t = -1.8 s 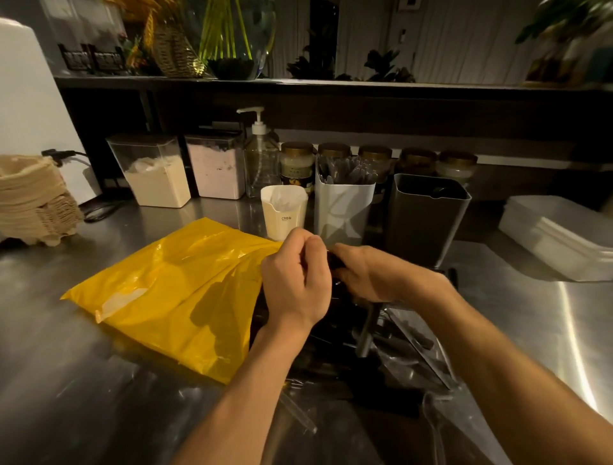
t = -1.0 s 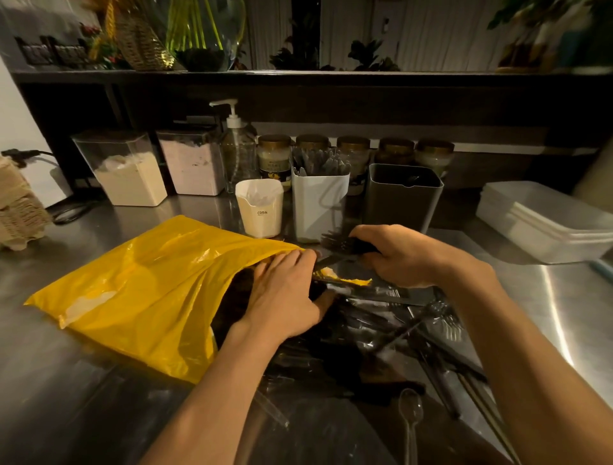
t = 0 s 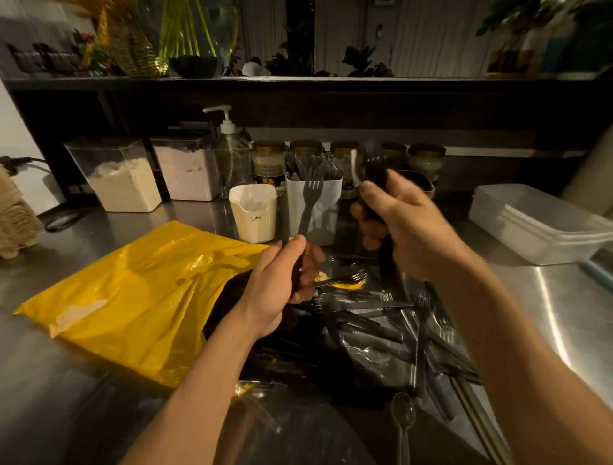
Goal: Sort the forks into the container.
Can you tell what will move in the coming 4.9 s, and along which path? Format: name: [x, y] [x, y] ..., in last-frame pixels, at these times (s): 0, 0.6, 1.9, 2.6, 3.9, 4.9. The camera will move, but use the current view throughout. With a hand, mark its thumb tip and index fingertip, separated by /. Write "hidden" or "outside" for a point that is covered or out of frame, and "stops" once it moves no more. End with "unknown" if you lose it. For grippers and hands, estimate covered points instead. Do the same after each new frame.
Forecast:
bunch of black plastic forks: [380, 216] [329, 245] [315, 220] [313, 222] [348, 238] [388, 178]
black plastic knife: hidden hidden hidden hidden [312, 223] [287, 254]
black plastic fork: hidden [303, 280] [289, 262] [281, 259] [302, 275] [281, 263]
left hand: [302, 237]/[322, 262] [318, 244]/[336, 260] [314, 232]/[332, 239] [321, 237]/[322, 240] [315, 240]/[341, 243] [282, 226]/[303, 239]
right hand: [363, 191]/[353, 192] [328, 218]/[318, 209] [311, 215]/[326, 230] [338, 201]/[324, 204] [345, 196]/[333, 203] [399, 147]/[399, 138]

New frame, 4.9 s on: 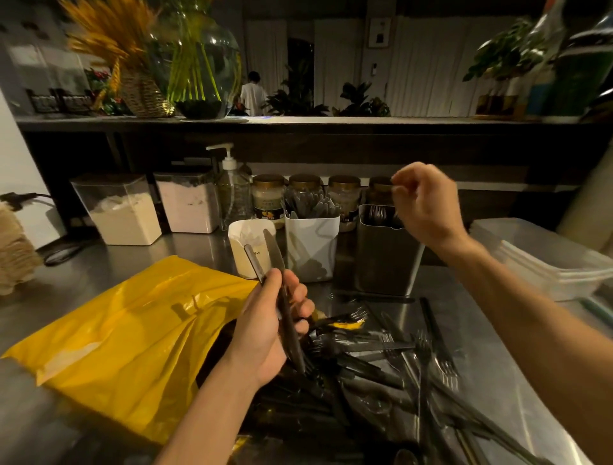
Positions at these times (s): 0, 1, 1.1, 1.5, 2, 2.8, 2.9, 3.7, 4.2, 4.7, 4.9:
black plastic knife: [284, 297] [320, 181] hidden hidden hidden hidden hidden hidden hidden hidden hidden
black plastic fork: [278, 307] [268, 292] [269, 294] [299, 297] [428, 189] hidden hidden hidden hidden hidden hidden
bunch of black plastic cutlery, mostly knives: hidden hidden hidden hidden hidden hidden hidden [360, 308] [345, 274] [282, 270] [240, 267]
left hand: [280, 268]/[300, 282] [266, 266]/[278, 269] [260, 264]/[269, 273] [280, 267]/[305, 276] [313, 292]/[309, 316] [275, 277]/[276, 300] [273, 277]/[275, 301] [271, 278]/[274, 307] [357, 316]/[329, 309] [304, 250]/[337, 256] [258, 238]/[267, 263]
right hand: [393, 189]/[394, 179] [302, 200]/[313, 194] [316, 193]/[323, 175] [288, 305]/[278, 282] [403, 194]/[409, 199] [290, 434]/[302, 332] [296, 420]/[299, 331] [392, 325]/[374, 315] [387, 306]/[375, 291] [320, 320]/[313, 266] [353, 318]/[342, 275]

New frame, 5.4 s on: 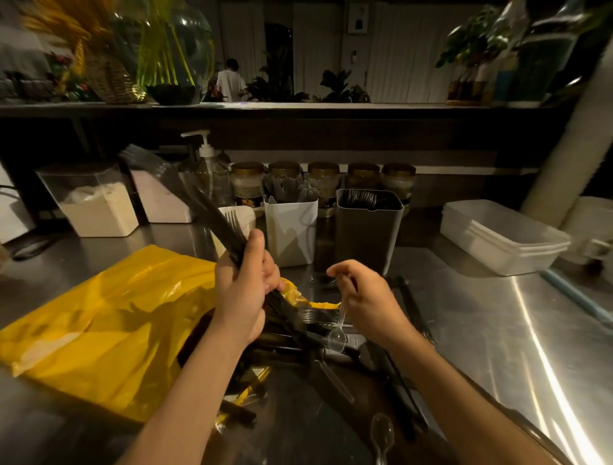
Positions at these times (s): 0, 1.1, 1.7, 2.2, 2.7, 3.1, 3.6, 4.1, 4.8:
bunch of black plastic cutlery, mostly knives: [239, 251] [277, 269] [279, 267] [273, 272] [278, 269] [278, 273] [233, 274] [226, 274] [252, 277]
small bunch of black plastic forks: hidden hidden [228, 202] [369, 161] [321, 227] [417, 170] [330, 229] [345, 210] [360, 199]
clear plastic spoon: [340, 321] [301, 254] [296, 249] [291, 246] [298, 251] [303, 256] [230, 224] [207, 227] [247, 227]
left hand: [259, 232]/[264, 268] [299, 253]/[314, 270] [303, 250]/[300, 270] [297, 253]/[287, 276] [305, 255]/[305, 267] [306, 262]/[303, 275] [228, 223]/[244, 231] [202, 223]/[219, 232] [247, 229]/[264, 240]
right hand: [341, 272]/[327, 270] [315, 270]/[312, 268] [261, 191]/[284, 188] [346, 152]/[328, 158] [288, 238]/[288, 248] [423, 134]/[397, 132] [285, 253]/[301, 269] [326, 194]/[314, 217] [353, 202]/[392, 188]

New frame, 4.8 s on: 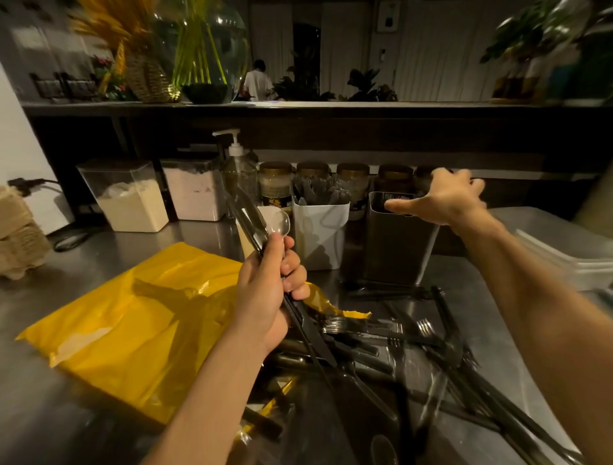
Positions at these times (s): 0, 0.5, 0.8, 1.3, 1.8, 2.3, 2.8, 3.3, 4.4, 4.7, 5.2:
bunch of black plastic cutlery, mostly knives: [283, 283] [288, 276] [301, 288] [252, 274] [247, 278] [242, 274] [238, 285] [259, 275] [259, 273] [302, 282] [297, 278]
clear plastic spoon: [280, 230] [297, 258] [338, 222] [265, 209] hidden hidden hidden hidden hidden hidden hidden
black plastic knife: hidden hidden hidden hidden hidden [282, 324] [324, 241] [331, 201] [375, 252] [400, 207] [348, 213]
black plastic knife: hidden hidden hidden hidden hidden hidden hidden [276, 320] [331, 274] [371, 266] [367, 236]
left hand: [280, 232]/[297, 244] [286, 234]/[323, 260] [315, 257]/[330, 267] [256, 252]/[274, 242] [249, 255]/[266, 241] [241, 243]/[244, 244] [225, 249]/[225, 252] [251, 228]/[284, 241] [263, 240]/[278, 263] [319, 268]/[317, 292] [302, 259]/[327, 279]
right hand: [388, 206]/[430, 192] [295, 246]/[288, 259] [334, 222]/[327, 231] [265, 204]/[257, 206] [258, 220]/[264, 211] [242, 303]/[258, 309] [352, 248]/[343, 262] [365, 224]/[353, 222] [372, 294]/[369, 311] [381, 264]/[378, 259] [315, 249]/[309, 254]

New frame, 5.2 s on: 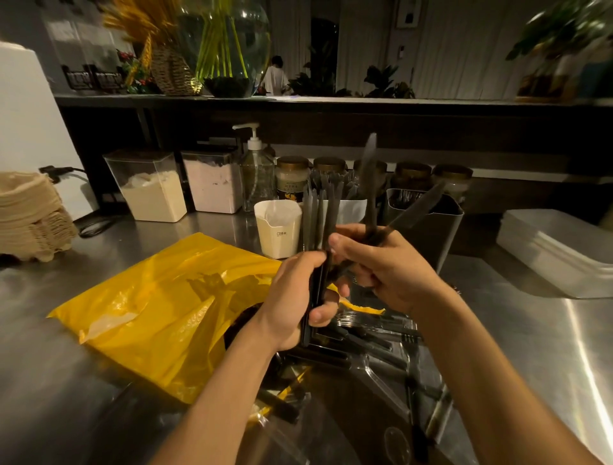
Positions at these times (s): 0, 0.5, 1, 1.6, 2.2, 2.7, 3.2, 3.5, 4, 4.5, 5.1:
bunch of black plastic cutlery, mostly knives: [316, 268] [321, 272] [320, 259] [370, 254] [358, 273] [385, 240] [395, 127] [350, 163] [338, 190] stops
black plastic knife: [370, 206] [370, 210] [389, 207] hidden hidden hidden hidden hidden hidden hidden hidden
black plastic knife: [388, 230] [394, 235] [328, 211] hidden hidden hidden hidden hidden hidden hidden hidden
left hand: [321, 251]/[345, 271] [332, 264]/[353, 281] [329, 255]/[349, 276] [394, 304]/[374, 317] [372, 313]/[372, 316] [358, 287]/[362, 291] [339, 276]/[340, 263] [352, 296]/[351, 292] [349, 299]/[344, 299] [327, 282]/[321, 283] [301, 267]/[300, 274]
right hand: [335, 241]/[329, 246] [331, 249]/[338, 262] [366, 206]/[341, 221] [328, 252]/[313, 234] [321, 289]/[311, 281] [348, 248]/[349, 255] [367, 134]/[371, 135] [332, 172]/[343, 168] [319, 169]/[331, 156] [343, 318]/[367, 314] [294, 356]/[321, 311]

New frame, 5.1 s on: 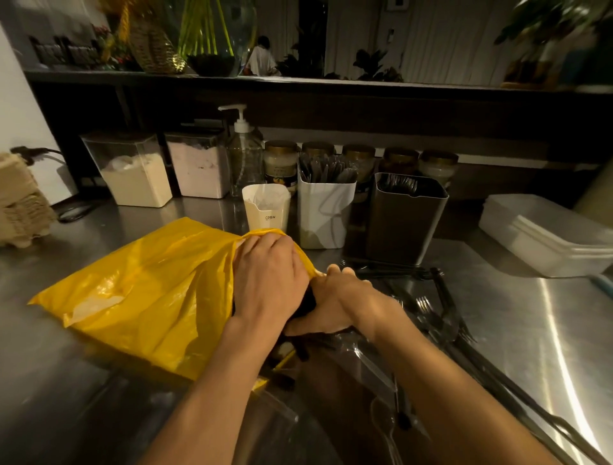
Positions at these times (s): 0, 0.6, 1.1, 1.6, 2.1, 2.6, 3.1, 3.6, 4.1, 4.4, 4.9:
bunch of black plastic forks and knives: hidden [322, 276] [367, 213] [413, 151] [374, 174] [332, 216] [340, 222] [337, 222] [329, 222] [332, 220] [336, 221]
left hand: [290, 249]/[289, 256] [284, 245]/[295, 252] [275, 206]/[282, 222] [360, 276]/[340, 237] [357, 247]/[365, 244] [350, 267]/[354, 262] [348, 278]/[350, 276] [353, 257]/[357, 273] [336, 243]/[345, 242] [337, 242]/[349, 243] [345, 246]/[362, 246]
right hand: [284, 335]/[310, 293] [351, 299]/[338, 277] [379, 235]/[371, 234] [382, 183]/[376, 182] [345, 201]/[338, 200] [317, 249]/[303, 248] [331, 217]/[327, 225] [324, 228]/[322, 233] [339, 224]/[334, 232] [343, 211]/[331, 227] [384, 177]/[346, 199]

